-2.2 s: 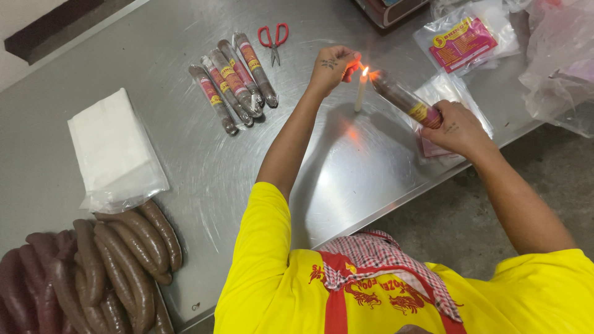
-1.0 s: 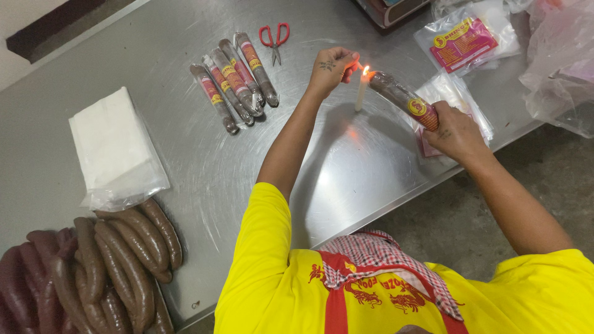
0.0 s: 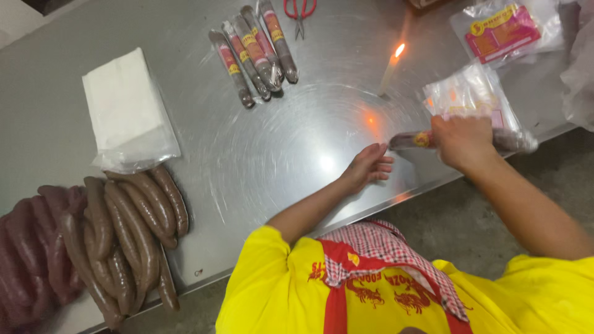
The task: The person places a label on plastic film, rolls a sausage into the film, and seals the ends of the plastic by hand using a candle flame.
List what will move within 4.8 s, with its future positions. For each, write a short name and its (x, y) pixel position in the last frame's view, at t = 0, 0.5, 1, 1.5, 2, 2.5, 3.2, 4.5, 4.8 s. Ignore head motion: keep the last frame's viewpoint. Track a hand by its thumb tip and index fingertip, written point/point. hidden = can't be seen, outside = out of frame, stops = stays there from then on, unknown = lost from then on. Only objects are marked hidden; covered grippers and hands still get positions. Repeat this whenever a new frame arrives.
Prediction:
wrapped labelled sausage: (461, 140) (322, 136) (380, 186) (406, 151) (410, 128) (399, 105) (396, 73) (400, 150) (411, 126)
left hand: (382, 144)/(389, 151) (297, 122)/(334, 121) (343, 192)/(363, 142) (400, 142)/(393, 132) (374, 132)/(375, 127) (357, 146)/(356, 143) (355, 145)/(356, 143) (351, 68)/(335, 50) (332, 90)/(330, 79)
right hand: (440, 140)/(442, 131) (342, 177)/(341, 174) (391, 149)/(361, 169) (400, 177)/(400, 156) (403, 149)/(408, 130) (396, 126)/(400, 106) (391, 96)/(398, 77) (394, 174)/(400, 148) (409, 145)/(408, 132)

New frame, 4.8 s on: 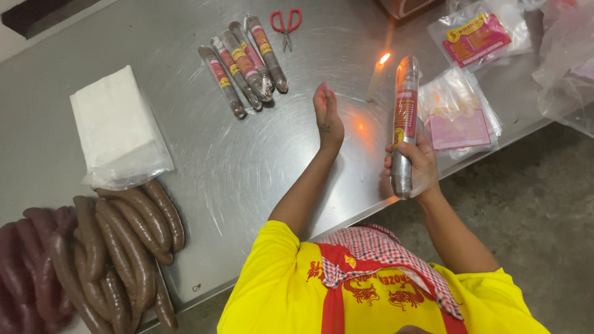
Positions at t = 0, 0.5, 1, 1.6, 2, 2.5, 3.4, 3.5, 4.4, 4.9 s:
wrapped labelled sausage: (405, 125) (393, 107) (387, 103) (386, 157) (356, 155) (185, 116) (204, 135) stops
clear plastic film sheet: hidden hidden hidden hidden hidden hidden (140, 149) (145, 147) (261, 226) (268, 205)
clear plastic film sheet: hidden hidden hidden hidden hidden hidden hidden hidden (200, 225) (213, 215)
left hand: (326, 93)/(323, 83) (313, 103)/(317, 96) (308, 95)/(313, 87) (301, 49)/(299, 36) (284, 89)/(287, 79) (214, 124)/(195, 118) (165, 147)/(166, 143) (184, 159)/(184, 154) (278, 214)/(279, 213) (223, 209)/(226, 210)
right hand: (403, 144)/(401, 131) (392, 127)/(392, 112) (386, 125)/(388, 107) (405, 177)/(387, 159) (368, 174)/(360, 154) (325, 193)/(323, 173) (305, 208)/(301, 194) (304, 198)/(301, 188) (295, 194)/(286, 187) (295, 183)/(300, 181)

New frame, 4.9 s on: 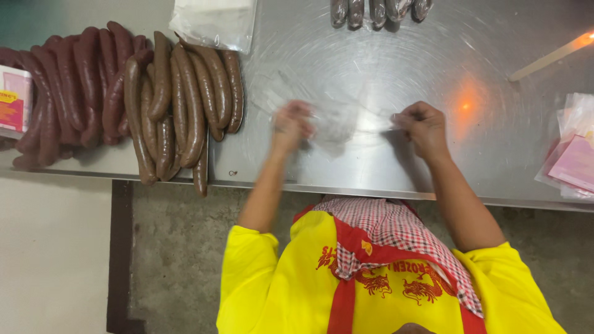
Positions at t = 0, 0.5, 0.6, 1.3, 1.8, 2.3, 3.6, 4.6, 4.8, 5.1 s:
clear plastic film sheet: (353, 125) (367, 114) (371, 114) (365, 96) (368, 78) (368, 119) (363, 125) (369, 133) (365, 124) (370, 123)
clear plastic film sheet: (297, 107) (140, 64) (147, 63) (164, 75) stops
left hand: (306, 105)/(308, 108) (62, 102)/(65, 93) (67, 104)/(74, 103) (299, 88)/(295, 87) (267, 88)/(261, 92) (286, 165)/(272, 148) (286, 91)/(284, 83) (301, 77)/(299, 72) (300, 60)/(296, 53) (300, 74)/(296, 48)
right hand: (395, 117)/(401, 118) (452, 116)/(459, 119) (458, 115)/(463, 112) (413, 135)/(421, 137) (470, 88)/(478, 88) (434, 179)/(447, 169) (441, 83)/(446, 75) (476, 77)/(475, 70) (471, 59)/(473, 49) (464, 82)/(472, 59)

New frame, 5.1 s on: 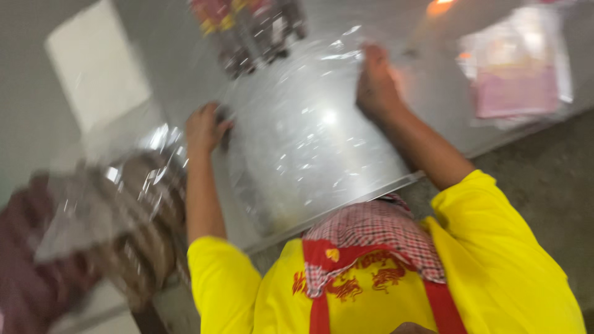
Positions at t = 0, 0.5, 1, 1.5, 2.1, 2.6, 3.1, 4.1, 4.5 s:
clear plastic film sheet: (311, 139) (322, 133) stops
pink and yellow label: hidden hidden (554, 73) (569, 81) (387, 125) (324, 130) (333, 124) (325, 128) (325, 128)
brown sausage: (179, 174) (179, 174) (179, 174) (179, 174) (179, 174) (179, 174) (179, 174) (191, 147) (195, 205)
stack of pink labels: (515, 70) (515, 70) (509, 79) (528, 73) (482, 109) stops
left hand: (231, 124)/(216, 105) (245, 115)/(236, 100) (371, 136)/(371, 124) (477, 135)/(478, 105) (331, 131)/(338, 122) (287, 140)/(288, 134) (311, 163)/(302, 154) (211, 146)/(202, 155) (199, 203)/(214, 195)
right hand: (371, 68)/(365, 46) (494, 82)/(499, 78) (489, 74)/(484, 77) (587, 62)/(578, 67) (404, 85)/(385, 103) (343, 131)/(334, 116) (344, 140)/(335, 126) (343, 139)/(340, 127) (331, 157)/(321, 124)

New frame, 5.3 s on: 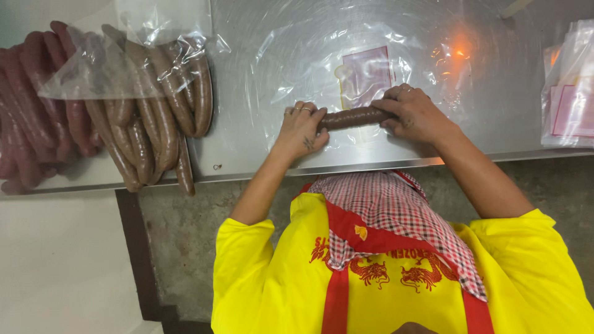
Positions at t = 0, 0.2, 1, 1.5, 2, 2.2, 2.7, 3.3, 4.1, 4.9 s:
clear plastic film sheet: (357, 88) (357, 88) (357, 88) (364, 87) (357, 75) (361, 75) (359, 79) (362, 75) (362, 76) (356, 64)
brown sausage: (357, 117) (355, 115) (365, 114) (352, 116) (352, 118) (354, 119) (353, 123) (358, 119) (353, 113) (352, 100)
left hand: (326, 133)/(328, 113) (369, 126)/(369, 109) (371, 125)/(371, 109) (369, 123)/(369, 107) (361, 130)/(366, 112) (362, 128)/(366, 112) (261, 122)/(264, 116) (360, 116)/(351, 118) (354, 120)/(349, 108) (313, 107)/(317, 95)
right hand: (385, 126)/(374, 104) (387, 127)/(380, 102) (446, 126)/(445, 118) (435, 131)/(440, 118) (438, 104)/(448, 99) (393, 122)/(394, 106) (395, 120)/(394, 112) (398, 109)/(397, 104) (376, 111)/(378, 103) (360, 103)/(374, 84)

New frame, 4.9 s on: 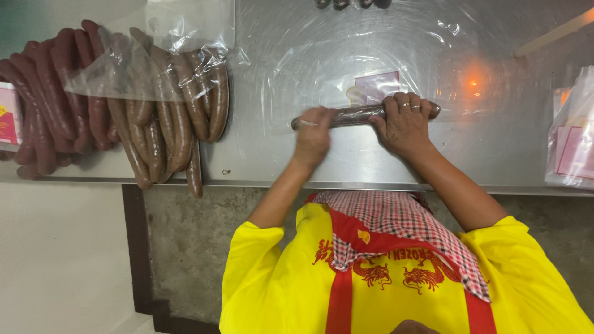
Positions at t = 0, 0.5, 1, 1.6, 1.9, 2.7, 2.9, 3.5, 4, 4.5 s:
clear plastic film sheet: (369, 82) (370, 73) (370, 61) (367, 49) (374, 46) (369, 27) (367, 38) (438, 70) outside outside
pink and yellow label: (375, 91) (375, 86) (375, 86) (370, 65) (371, 55) (367, 27) (365, 39) (442, 93) (590, 75) outside
brown sausage: (366, 115) (365, 106) (373, 89) (370, 65) (373, 55) (369, 26) (370, 38) (438, 72) outside outside
left hand: (325, 119)/(330, 108) (351, 119)/(330, 97) (330, 71)/(312, 56) (321, 25)/outside (311, 2)/outside (336, 6)/outside (315, 7)/outside (431, 74)/(433, 70) (489, 72)/(493, 61) (462, 69)/(464, 69)
right hand: (371, 118)/(386, 102) (378, 107)/(402, 94) (411, 55)/(422, 52) (392, 30)/(402, 23) (386, 31)/(398, 35) (375, 30)/(376, 17) (375, 47)/(376, 32) (424, 107)/(427, 95) (549, 86)/(560, 81) outside

